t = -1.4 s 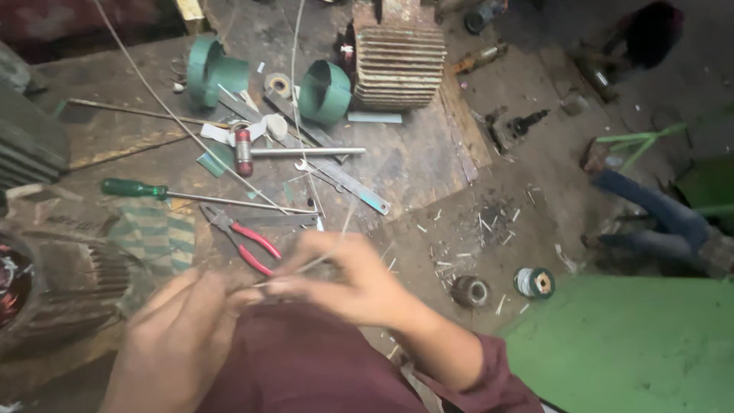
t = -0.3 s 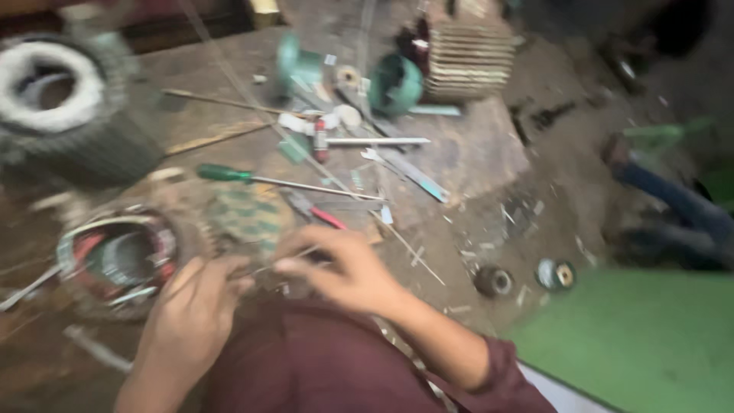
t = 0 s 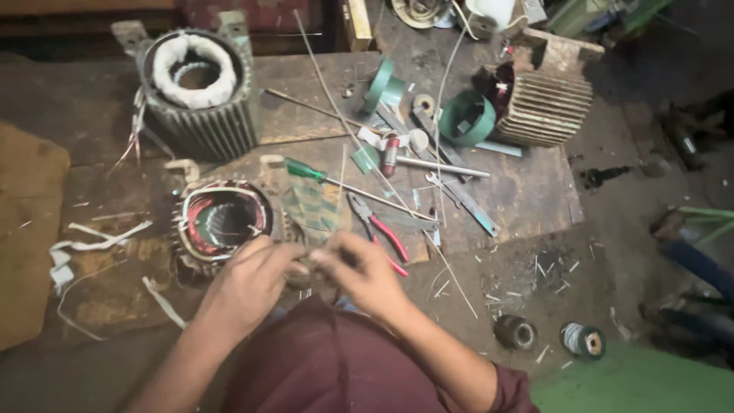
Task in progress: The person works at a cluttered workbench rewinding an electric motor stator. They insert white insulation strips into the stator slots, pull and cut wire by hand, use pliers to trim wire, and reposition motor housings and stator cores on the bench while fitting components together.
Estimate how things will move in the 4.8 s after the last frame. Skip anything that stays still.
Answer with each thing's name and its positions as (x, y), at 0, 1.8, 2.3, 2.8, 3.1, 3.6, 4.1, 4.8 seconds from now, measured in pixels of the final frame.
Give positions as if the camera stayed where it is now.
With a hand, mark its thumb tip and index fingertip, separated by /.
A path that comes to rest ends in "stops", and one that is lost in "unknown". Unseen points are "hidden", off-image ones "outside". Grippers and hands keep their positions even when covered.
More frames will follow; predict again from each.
long thin white sleeving: (438, 115) (438, 115) (438, 115) (438, 115) (450, 101) (400, 119) (393, 132) (394, 167)
short thin white sleeve: (341, 201) hidden hidden (186, 296) stops
left hand: (283, 273)/(300, 249) (371, 324)/(365, 315) (305, 292)/(300, 291) (139, 327)/(160, 331) (280, 319)/(274, 312) (249, 191)/(260, 172) (238, 174)/(256, 171) (242, 180)/(258, 172)

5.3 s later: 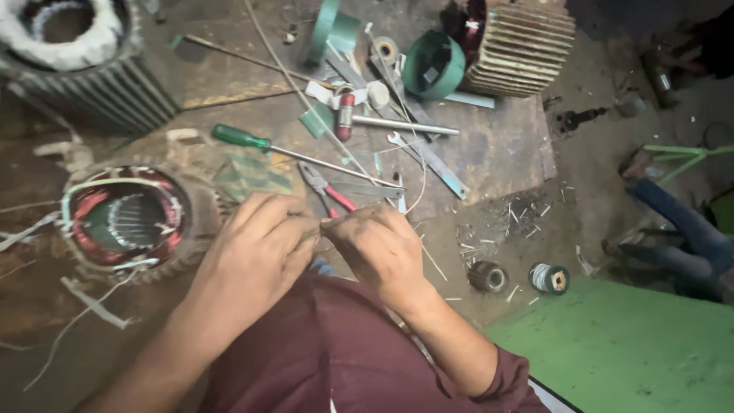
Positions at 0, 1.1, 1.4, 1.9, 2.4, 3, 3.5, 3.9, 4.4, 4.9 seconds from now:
flat grey cutting blade: (369, 192) (370, 196) (360, 191) (359, 197) (370, 189) (387, 199) stops
long thin white sleeving: (407, 120) (425, 96) (420, 94) (419, 97) (413, 83) stops
short thin white sleeve: hidden hidden hidden hidden hidden (529, 155) (597, 211) (598, 288) (651, 346) (649, 365)
left hand: (311, 244)/(312, 226) (348, 165)/(345, 160) (357, 180)/(350, 175) (352, 178)/(348, 178) (364, 178)/(365, 168) (224, 210)/(219, 169) (341, 246)/(336, 241) (441, 308)/(429, 296) (421, 314)/(420, 306) (426, 316)/(420, 306)
right hand: (336, 236)/(335, 230) (399, 205)/(397, 189) (383, 215)/(372, 182) (378, 215)/(359, 179) (385, 195)/(377, 172) (490, 205)/(467, 215) (548, 248)/(526, 244) (507, 286)/(514, 268) (510, 324)/(528, 305) (507, 324)/(526, 310)

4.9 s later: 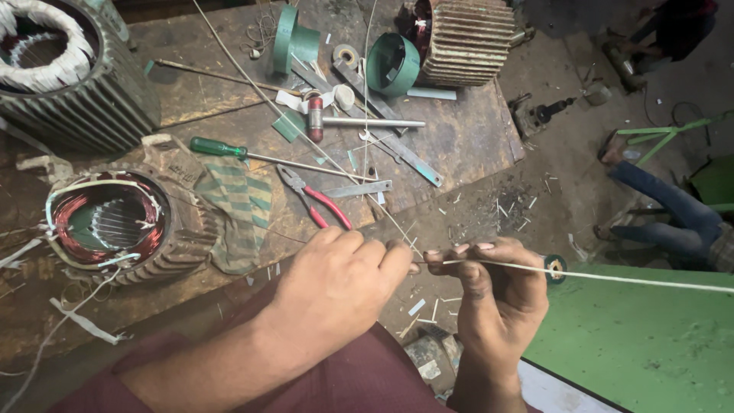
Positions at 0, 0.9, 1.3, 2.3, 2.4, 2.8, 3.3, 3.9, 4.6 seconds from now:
short thin white sleeve: (591, 275) (586, 287) (566, 277) (394, 169) (385, 160) (334, 149) hidden hidden hidden
left hand: (396, 272)/(390, 263) (395, 269)/(388, 261) (391, 266)/(388, 261) (283, 201)/(295, 178) (271, 196)/(283, 170) (237, 190)/(246, 168) (302, 223)/(313, 190) (171, 190)/(177, 163) (223, 262)/(214, 256)
right hand: (468, 266)/(483, 250) (468, 264)/(483, 251) (445, 262)/(456, 251) (325, 188)/(329, 189) (316, 179)/(319, 181) (279, 171)/(285, 177) (453, 215)/(430, 205) (451, 224)/(433, 216) (394, 220)/(395, 204)

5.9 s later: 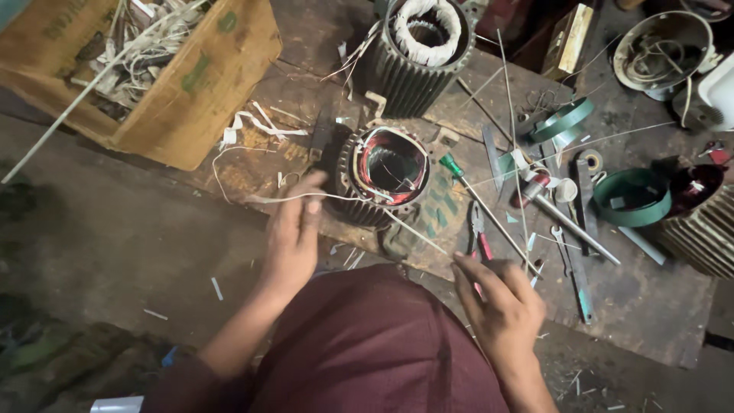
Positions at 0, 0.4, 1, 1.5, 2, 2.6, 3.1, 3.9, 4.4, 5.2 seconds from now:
red-handled pliers: (478, 235) (478, 235) (478, 235) (478, 235) (491, 262) (531, 315) (539, 329) (526, 363) (568, 292) (568, 292)
long thick white sleeving: (520, 195) (522, 205) (552, 221) (572, 233) (601, 233) (626, 234) (605, 249) (644, 185) stops
short thin white sleeve: (310, 194) (365, 219) (456, 260) (418, 244) (434, 252) (454, 262) stops
short thick white sleeve: hidden hidden hidden hidden hidden hidden hidden (486, 282) (553, 265) outside
left hand: (322, 202)/(324, 184) (409, 212)/(417, 202) (435, 256)/(434, 246) (506, 281)/(503, 270) outside (550, 282)/(549, 274) (548, 303)/(547, 295) (550, 319)/(548, 309) (616, 388)/(643, 394) (598, 388)/(644, 382)
right hand: (459, 274)/(464, 255) (434, 260)/(439, 246) (480, 284)/(487, 272) (502, 297)/(517, 290) (481, 271)/(507, 255) (525, 331)/(526, 311) (530, 340)/(528, 343) (522, 367)/(539, 364) (592, 354)/(562, 333) (716, 410)/(726, 396)

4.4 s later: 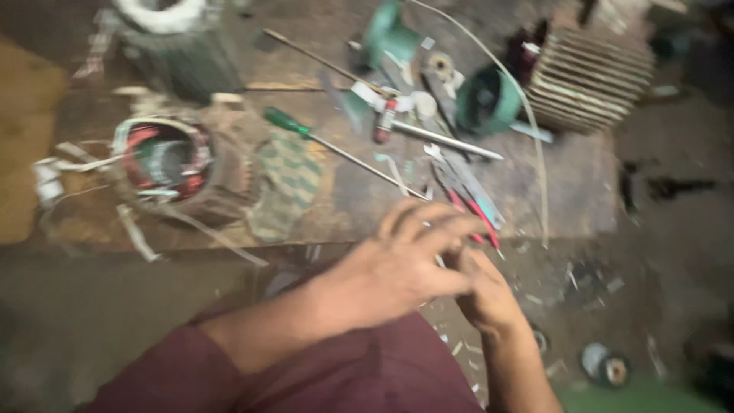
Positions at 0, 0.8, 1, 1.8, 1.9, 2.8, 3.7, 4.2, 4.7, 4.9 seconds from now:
short thin white sleeve: (218, 237) (218, 237) (218, 237) (218, 237) (218, 237) (137, 199) hidden hidden hidden hidden
short thick white sleeve: (399, 184) (653, 273) (610, 260) (534, 262) (546, 248) (387, 183) (236, 229) (109, 203) (94, 245) (73, 212)
left hand: (442, 288)/(464, 283) (418, 296)/(453, 272) (422, 297)/(457, 270) (429, 295)/(436, 248) (396, 278)/(403, 246) (245, 221)/(248, 191) (203, 240)/(208, 203) (230, 256)/(228, 241) (157, 351)/(202, 304) (122, 251)/(127, 249)
right hand: (466, 256)/(443, 247) (540, 269)/(547, 251) (528, 277)/(536, 253) (456, 274)/(463, 260) (462, 258)/(466, 246) (325, 209)/(325, 200) (345, 224)/(350, 208) (227, 313)/(226, 289) (262, 305)/(260, 290) (285, 249)/(283, 238)

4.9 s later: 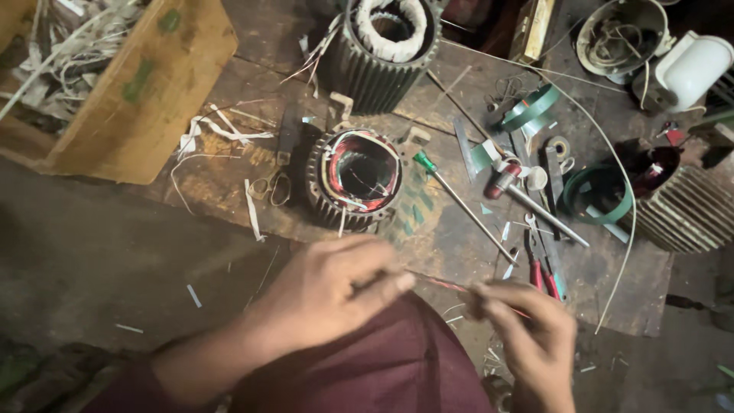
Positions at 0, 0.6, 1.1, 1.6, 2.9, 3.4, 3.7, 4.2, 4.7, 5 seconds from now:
short thick white sleeve: (342, 226) (340, 234) (341, 238) (343, 235) hidden hidden hidden (377, 233) (378, 199) (386, 200)
left hand: (413, 286)/(394, 277) (372, 260)/(351, 276) (385, 256)/(371, 282) (398, 248)/(389, 275) (407, 231)/(396, 226) (401, 215)/(391, 214) (391, 211)/(385, 208) (394, 255)/(387, 207) (388, 211)/(389, 199) (397, 211)/(401, 200)
right hand: (487, 307)/(478, 294) (424, 239)/(425, 243) (453, 226)/(449, 219) (448, 241)/(443, 236) (429, 244)/(428, 238) (432, 246)/(430, 240) (415, 226)/(419, 216) (453, 220)/(451, 223) (501, 212)/(484, 214) (496, 220)/(481, 220)

